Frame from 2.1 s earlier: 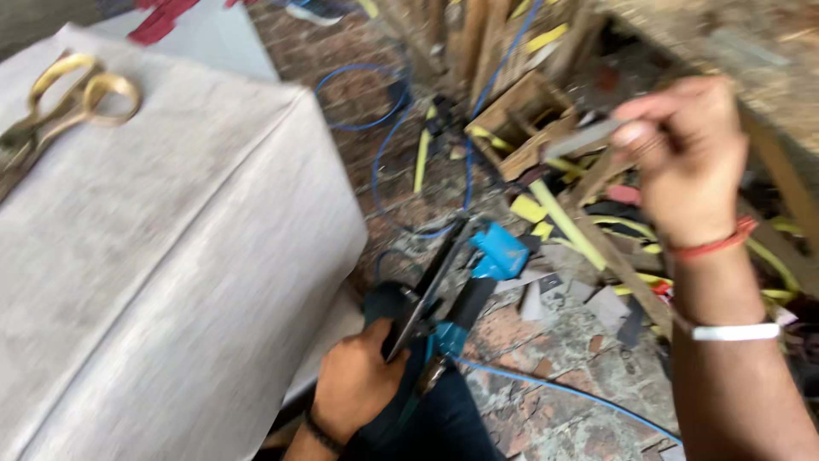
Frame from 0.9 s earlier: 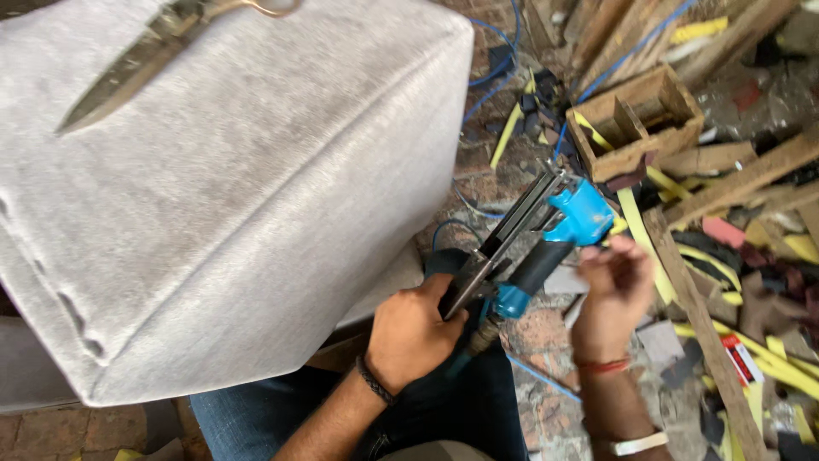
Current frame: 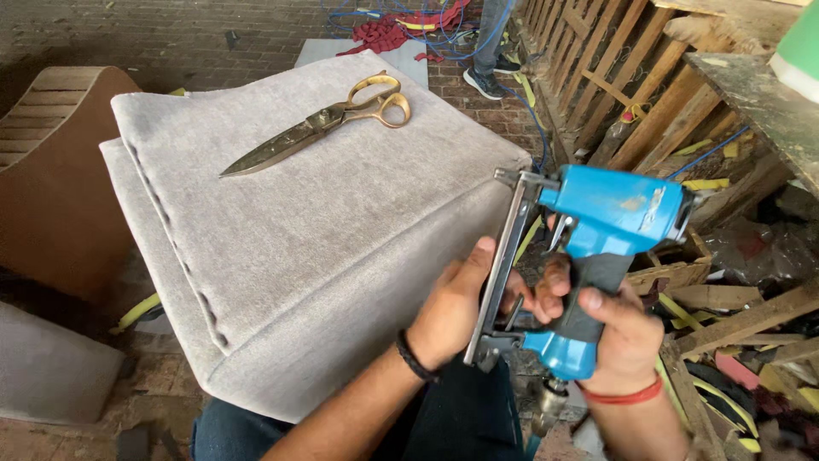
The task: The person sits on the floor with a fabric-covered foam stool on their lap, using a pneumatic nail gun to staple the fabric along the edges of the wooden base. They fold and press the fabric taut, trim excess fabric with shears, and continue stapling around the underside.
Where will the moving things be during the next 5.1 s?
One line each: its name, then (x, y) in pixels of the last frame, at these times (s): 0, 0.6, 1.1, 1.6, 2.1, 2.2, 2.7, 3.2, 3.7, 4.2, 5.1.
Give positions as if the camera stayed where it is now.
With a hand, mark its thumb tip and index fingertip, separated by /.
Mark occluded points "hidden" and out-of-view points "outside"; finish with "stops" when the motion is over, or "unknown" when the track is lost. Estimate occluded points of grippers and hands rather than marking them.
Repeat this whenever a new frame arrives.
grey fabric-covered stool: (307, 230) (299, 215) (298, 215) (300, 218) (306, 215) (305, 213) (304, 214) (298, 220) (297, 218) (301, 215) (310, 219)
blue pneumatic staple gun: (589, 262) (581, 150) (586, 139) (582, 142) (555, 162) (556, 162) (533, 176) (504, 203) (490, 220) (479, 231) (441, 269)
left hand: (485, 242)/(515, 293) (444, 228)/(451, 182) (451, 228)/(456, 181) (458, 227)/(464, 180) (457, 231)/(454, 185) (438, 242)/(436, 192) (404, 269)/(402, 215) (380, 287)/(380, 235) (372, 298)/(372, 246) (338, 313)/(347, 268) (346, 330)/(329, 273)
right hand: (598, 292)/(558, 249) (560, 158)/(581, 169) (558, 144)/(593, 154) (549, 156)/(584, 165) (521, 175)/(553, 184) (521, 178)/(555, 185) (497, 194)/(530, 206) (472, 222)/(505, 234) (462, 241)/(500, 251) (462, 257)/(489, 270) (426, 288)/(448, 297)

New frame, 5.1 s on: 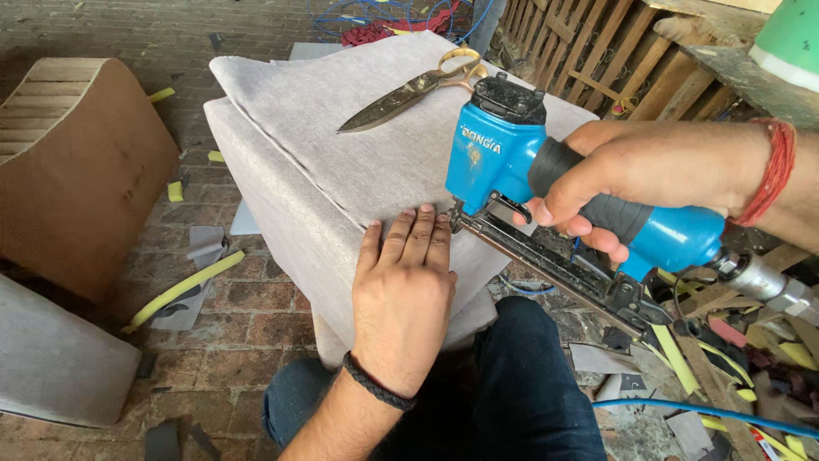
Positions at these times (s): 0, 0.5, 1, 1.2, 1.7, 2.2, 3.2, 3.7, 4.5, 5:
grey fabric-covered stool: (377, 186) (369, 190) (360, 192) (363, 194) (362, 194) (374, 197) (420, 182) (451, 195) (462, 169) (431, 166)
blue pneumatic staple gun: (563, 199) (546, 212) (540, 233) (543, 229) (550, 229) (540, 239) (673, 240) outside hidden hidden
left hand: (450, 275)/(438, 217) (447, 281)/(422, 226) (438, 289)/(409, 230) (439, 289)/(410, 234) (437, 289)/(413, 232) (437, 287)/(412, 233) (522, 219)/(527, 161) (560, 214)/(564, 159) (495, 250)/(491, 207) (400, 250)/(376, 225)
right hand: (551, 216)/(566, 226) (531, 234)/(556, 243) (517, 255)/(558, 255) (511, 244)/(562, 256) (534, 249)/(566, 258) (514, 270)/(542, 281) (662, 275)/(656, 262) outside (574, 140)/(581, 116) (502, 106)/(515, 106)

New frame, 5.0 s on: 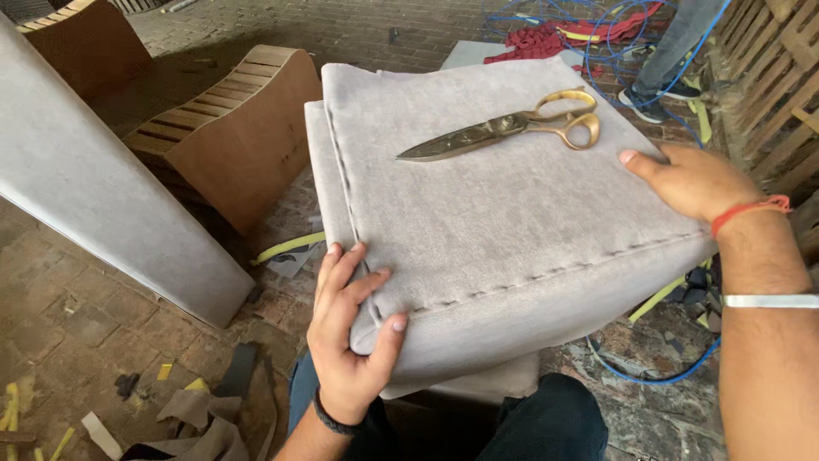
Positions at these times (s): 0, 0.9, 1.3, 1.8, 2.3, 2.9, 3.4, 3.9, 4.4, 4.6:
grey fabric-covered stool: (493, 218) (469, 231) (473, 228) (494, 211) (448, 207) (468, 191) (477, 178) (451, 183) (461, 190) (460, 182)
brass-handled shears: (509, 127) (509, 127) (509, 127) (509, 127) (509, 127) (509, 127) (509, 127) (509, 127) (453, 113) (450, 62)
left hand: (399, 313)/(383, 278) (282, 116)/(302, 119) (404, 254)/(400, 215) (474, 354)/(449, 294) (315, 225)/(314, 161) (489, 244)/(472, 214) (331, 167)/(362, 166) (327, 87)/(343, 100) (469, 135)/(432, 112) (433, 73)/(430, 105)
right hand: (624, 157)/(652, 158) (467, 326)/(528, 262) (654, 175)/(653, 165) (634, 156)/(657, 168) (548, 265)/(592, 206) (557, 81)/(586, 72) (621, 114)/(665, 97) (621, 209)/(649, 177) (615, 257)/(650, 208) (628, 261)/(641, 246)

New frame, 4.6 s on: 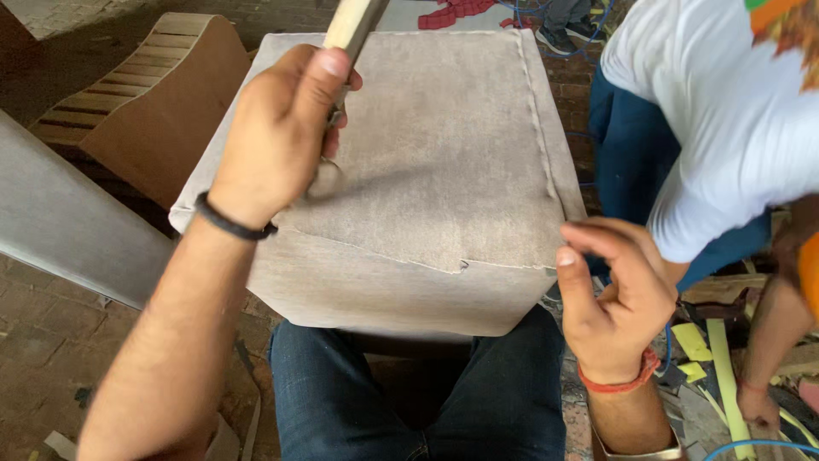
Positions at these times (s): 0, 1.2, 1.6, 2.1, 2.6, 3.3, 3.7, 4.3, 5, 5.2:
grey fabric-covered stool: (384, 186) (381, 182) (383, 186) (386, 174) (386, 174) (386, 174) (386, 174) (386, 174) (392, 166) (392, 172)
brass-handled shears: (339, 70) (746, 317) (631, 264) (586, 253) (546, 248) (455, 224) (468, 211) (461, 71) (467, 83) (467, 83)
narrow grey fabric strip: hidden hidden hidden (536, 270) (514, 288) (489, 272) (475, 334) (415, 335) (351, 336) (351, 336)
left hand: (333, 73)/(341, 104) (542, 251)/(565, 281) (548, 264)/(570, 283) (548, 284)/(558, 300) (555, 327)/(530, 341) (537, 365)/(519, 362) (456, 342)/(466, 337) (351, 274)/(347, 241) (527, 189)/(508, 194) (545, 223)/(536, 198)
right hand: (554, 247)/(564, 231) outside/(810, 365) (713, 316)/(701, 302) (667, 299)/(663, 282) (617, 294)/(636, 277) (513, 259)/(540, 253) (525, 257)/(543, 236) (485, 111)/(498, 87) (578, 203)/(559, 186) (565, 204)/(565, 187)

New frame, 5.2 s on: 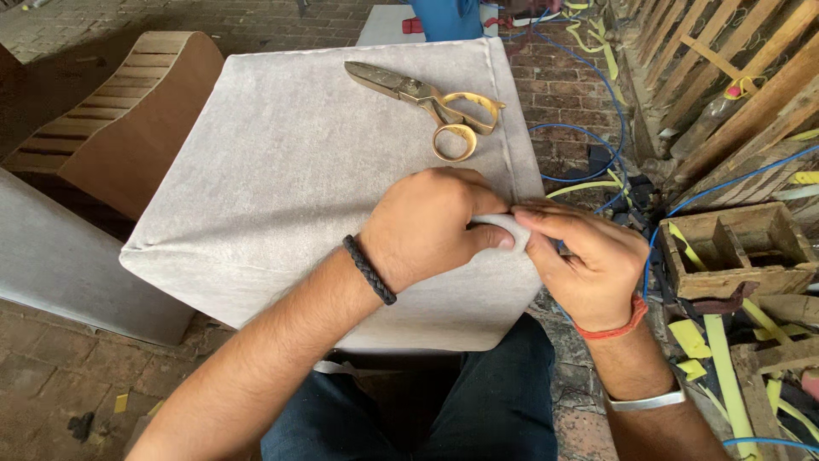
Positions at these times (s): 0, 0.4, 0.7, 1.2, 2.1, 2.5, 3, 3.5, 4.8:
grey fabric-covered stool: (346, 199) (349, 198) (353, 203) (368, 202) (347, 198) (343, 198) (335, 194) (328, 204) (329, 204)
left hand: (508, 247)/(499, 219) (497, 212)/(489, 202) (366, 235)/(367, 203) (259, 202)/(271, 179) (423, 237)/(442, 189) (489, 223)/(498, 208) (486, 263)/(512, 209) (520, 287)/(514, 213) (537, 275)/(527, 208)
right hand: (531, 224)/(528, 208) (515, 231)/(520, 199) (517, 214)/(520, 198) (515, 210)/(518, 190) (522, 221)/(524, 208) (535, 240)/(530, 206) (549, 247)/(534, 236) (548, 272)/(533, 235) (716, 263)/(752, 244)

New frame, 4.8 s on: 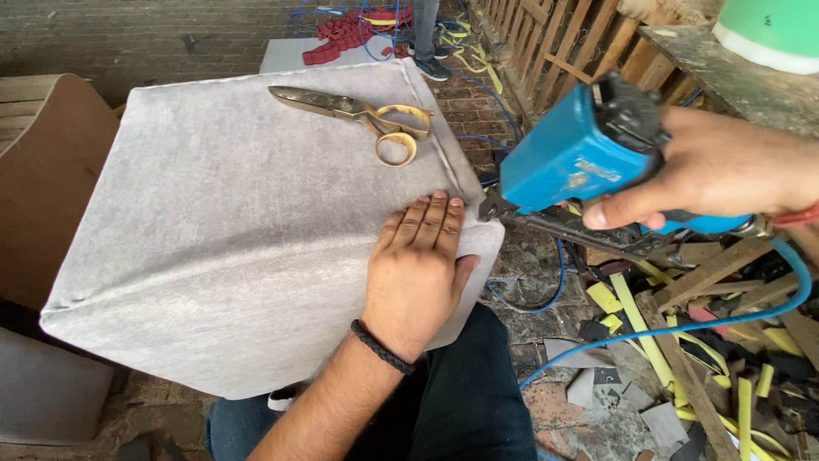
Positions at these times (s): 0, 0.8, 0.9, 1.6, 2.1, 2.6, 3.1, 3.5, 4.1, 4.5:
grey fabric-covered stool: (269, 224) (272, 218) (272, 217) (280, 231) (305, 224) (288, 213) (305, 209) (308, 217) (302, 217) (314, 212)
blue pneumatic staple gun: (601, 166) (543, 163) (541, 162) (492, 137) (339, 154) (385, 136) stops
left hand: (472, 258)/(453, 201) (474, 262)/(457, 200) (474, 262)/(457, 201) (448, 261)/(445, 217) (148, 240)/(133, 217) (111, 284)/(146, 264) (189, 320)/(223, 290) (182, 324)/(219, 294) (180, 310)/(216, 283) (348, 246)/(301, 203)
right hand: (600, 223)/(621, 205) (578, 197)/(606, 174) (580, 196)/(611, 174) (501, 180)/(477, 140) (347, 204)/(324, 159) (389, 192)/(395, 185) (442, 164)/(437, 160) (431, 175)/(421, 171) (339, 219)/(336, 212) (346, 217)/(339, 211)

